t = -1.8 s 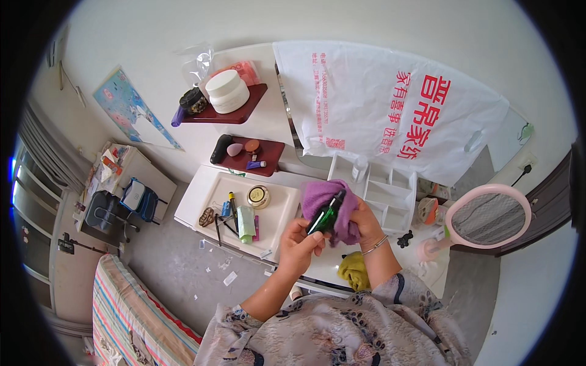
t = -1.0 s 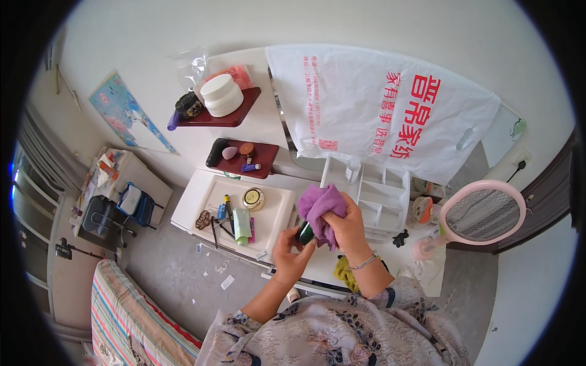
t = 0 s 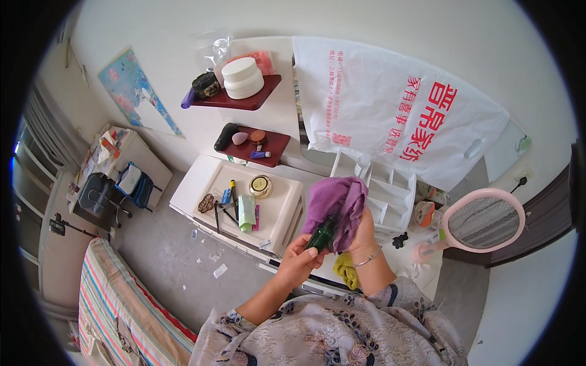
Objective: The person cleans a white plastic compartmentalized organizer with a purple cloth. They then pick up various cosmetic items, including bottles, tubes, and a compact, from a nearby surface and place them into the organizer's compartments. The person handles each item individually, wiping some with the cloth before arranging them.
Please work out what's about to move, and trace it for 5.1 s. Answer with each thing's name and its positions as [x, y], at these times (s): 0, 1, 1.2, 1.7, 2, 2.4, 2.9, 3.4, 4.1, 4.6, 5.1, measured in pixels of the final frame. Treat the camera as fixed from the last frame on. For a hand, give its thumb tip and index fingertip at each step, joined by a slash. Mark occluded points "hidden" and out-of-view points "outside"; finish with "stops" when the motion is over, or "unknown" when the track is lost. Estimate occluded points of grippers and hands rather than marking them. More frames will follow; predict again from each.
green glass dropper bottle: [322, 235] [334, 215] [334, 207] [307, 198] [317, 201] [315, 203] [319, 201] [321, 201] [320, 203] [320, 203] [324, 207]
purple cloth: [336, 208] [336, 213] [332, 215] [321, 213] [339, 213] [316, 230] [314, 231] [314, 231] [314, 233] [314, 233] [340, 211]
left hand: [314, 248]/[317, 239] [321, 230]/[324, 225] [318, 217]/[331, 227] [311, 198]/[309, 186] [286, 184]/[292, 177] [296, 188]/[298, 185] [294, 188]/[305, 189] [294, 187]/[306, 188] [294, 191]/[306, 191] [293, 190]/[307, 191] [320, 210]/[315, 193]
right hand: [352, 195]/[335, 191] [328, 217]/[324, 199] [330, 219]/[325, 198] [320, 220]/[322, 198] [348, 203]/[336, 194] [323, 214]/[311, 208] [327, 213]/[312, 216] [327, 214]/[311, 217] [319, 220]/[311, 217] [316, 221]/[311, 214] [340, 206]/[340, 195]

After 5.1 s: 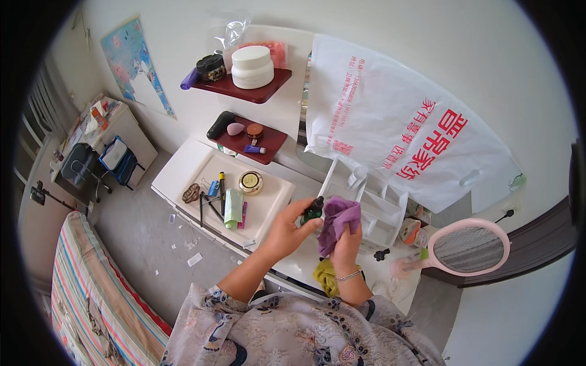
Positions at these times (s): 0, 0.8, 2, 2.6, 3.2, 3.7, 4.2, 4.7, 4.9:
green glass dropper bottle: [312, 211] [311, 244] [343, 168] stops
purple cloth: [338, 222] [348, 228] [403, 239] [382, 257] [345, 252] [346, 247] [341, 244] [328, 236] [325, 238]
round gold-lidded cream jar: [251, 183] [251, 183] [251, 183] [251, 183] [254, 178] [265, 156] [280, 125] [267, 120] [267, 120]
left hand: [320, 221]/[316, 202] [339, 244]/[341, 231] [352, 178]/[353, 163] [340, 204]/[339, 186] [265, 189]/[257, 163] [280, 164]/[271, 139] [282, 129]/[278, 117] [265, 115]/[259, 102] [249, 119]/[252, 105]
right hand: [339, 217]/[340, 206] [355, 224]/[350, 218] [410, 235]/[405, 230] [391, 251]/[386, 244] [354, 246]/[348, 241] [353, 243]/[348, 238] [347, 238]/[344, 234] [336, 229]/[331, 226] [332, 232]/[328, 228]

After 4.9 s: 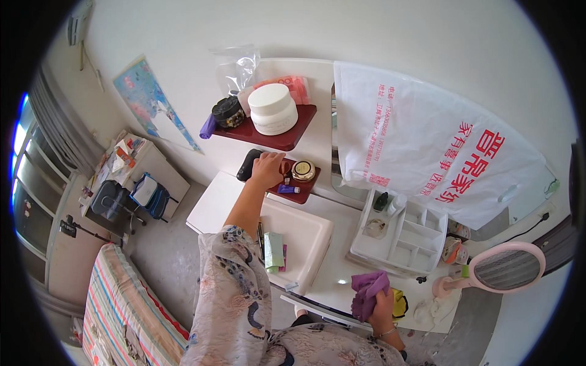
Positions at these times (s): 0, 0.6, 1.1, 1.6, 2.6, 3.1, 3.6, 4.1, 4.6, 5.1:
purple cloth: [368, 292] [361, 295] [356, 300] [361, 310] [351, 307] [362, 302] [338, 304] [307, 324] [305, 327] [299, 322]
small silvery cap-like piece: [287, 181] [287, 182] [288, 182] [284, 181] hidden hidden [274, 205] [273, 285] stops
left hand: [281, 172]/[282, 156] [299, 177]/[292, 171] [284, 189]/[279, 182] [284, 197]/[276, 185] [274, 184]/[273, 182] [283, 176]/[277, 176] [267, 213]/[264, 203] [257, 302]/[254, 295] unknown
right hand: [374, 286]/[371, 282] [369, 288]/[365, 287] [362, 295]/[358, 292] [367, 304]/[363, 303] [356, 302]/[352, 300] [368, 295]/[363, 292] [342, 298]/[337, 296] [310, 316]/[306, 312] [308, 320]/[303, 317] [302, 315]/[298, 313]

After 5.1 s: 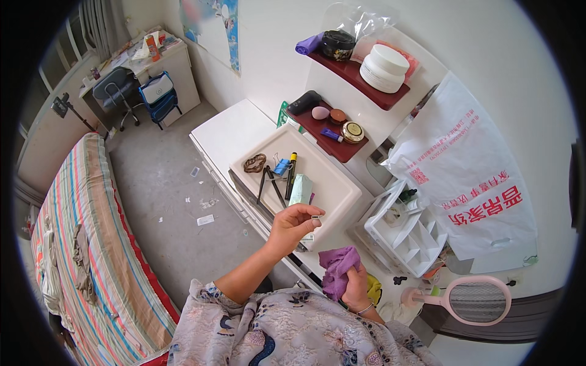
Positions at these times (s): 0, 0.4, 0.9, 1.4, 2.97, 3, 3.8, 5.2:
purple cloth: [337, 269] [339, 271] [338, 265] [341, 264] [331, 272] [332, 270] [331, 243] [331, 248]
black and yellow cosmetic pen: [291, 174] [291, 174] [291, 174] [291, 174] [291, 174] [291, 174] [291, 174] [339, 197]
small silvery cap-like piece: [316, 218] [294, 203] [283, 185] hidden hidden hidden [307, 114] [307, 114]
left hand: [317, 221]/[316, 212] [285, 207]/[288, 197] [272, 188]/[275, 185] [311, 112]/[307, 110] [321, 114]/[328, 108] [317, 113]/[323, 107] [283, 145]/[283, 137] [320, 175]/[329, 172]
right hand: [345, 261]/[339, 258] [338, 262]/[334, 258] [335, 258]/[330, 257] [366, 243]/[360, 243] [357, 252]/[352, 252] [359, 252]/[354, 251] [354, 227]/[362, 218] [378, 213]/[385, 206]

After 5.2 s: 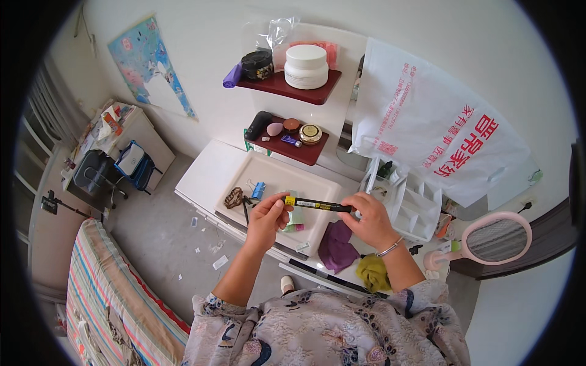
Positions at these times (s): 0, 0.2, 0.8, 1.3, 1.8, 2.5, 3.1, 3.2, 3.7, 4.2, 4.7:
black and yellow cosmetic pen: [319, 205] [333, 212] [347, 222] [362, 241] [323, 220] [308, 213] [304, 206] [301, 208] [295, 202] [298, 198] [353, 198]
left hand: [280, 200]/[288, 194] [298, 210]/[305, 202] [350, 234]/[346, 222] [364, 254]/[364, 239] [293, 227]/[295, 222] [271, 213]/[277, 210] [268, 203]/[274, 198] [266, 205]/[271, 198] [261, 204]/[266, 192] [267, 196]/[271, 187] [308, 199]/[313, 191]
right hand: [343, 214]/[347, 206] [360, 221]/[364, 212] [368, 251]/[369, 243] [398, 221]/[390, 221] [357, 213]/[348, 215] [338, 210]/[331, 206] [340, 207]/[335, 206] [336, 213]/[330, 209] [326, 209]/[321, 211] [328, 204]/[323, 205] [387, 201]/[384, 199]

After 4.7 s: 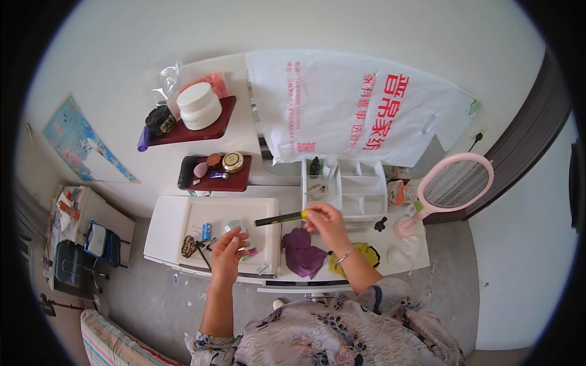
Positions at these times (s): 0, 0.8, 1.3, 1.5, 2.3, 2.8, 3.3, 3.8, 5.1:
black and yellow cosmetic pen: [281, 219] [367, 165] [358, 165] [360, 166] [352, 171] stops
pale green cosmetic tube: [236, 231] [236, 231] [236, 231] [236, 231] [236, 231] [239, 243] [234, 232] [255, 232] [249, 225]
left hand: [235, 237]/[239, 228] [264, 251]/[267, 243] [253, 261]/[255, 253] [255, 261]/[257, 253] [197, 279]/[198, 273] [238, 267]/[223, 255] [218, 254]/[209, 233] [233, 261]/[223, 232] [227, 242]/[228, 227]
right hand: [309, 213]/[306, 210] [378, 159]/[380, 153] [369, 162]/[373, 153] [370, 162]/[374, 154] [292, 229]/[288, 224] [247, 254]/[240, 250] [244, 242]/[241, 235] [252, 232]/[252, 228] [243, 231]/[249, 230]

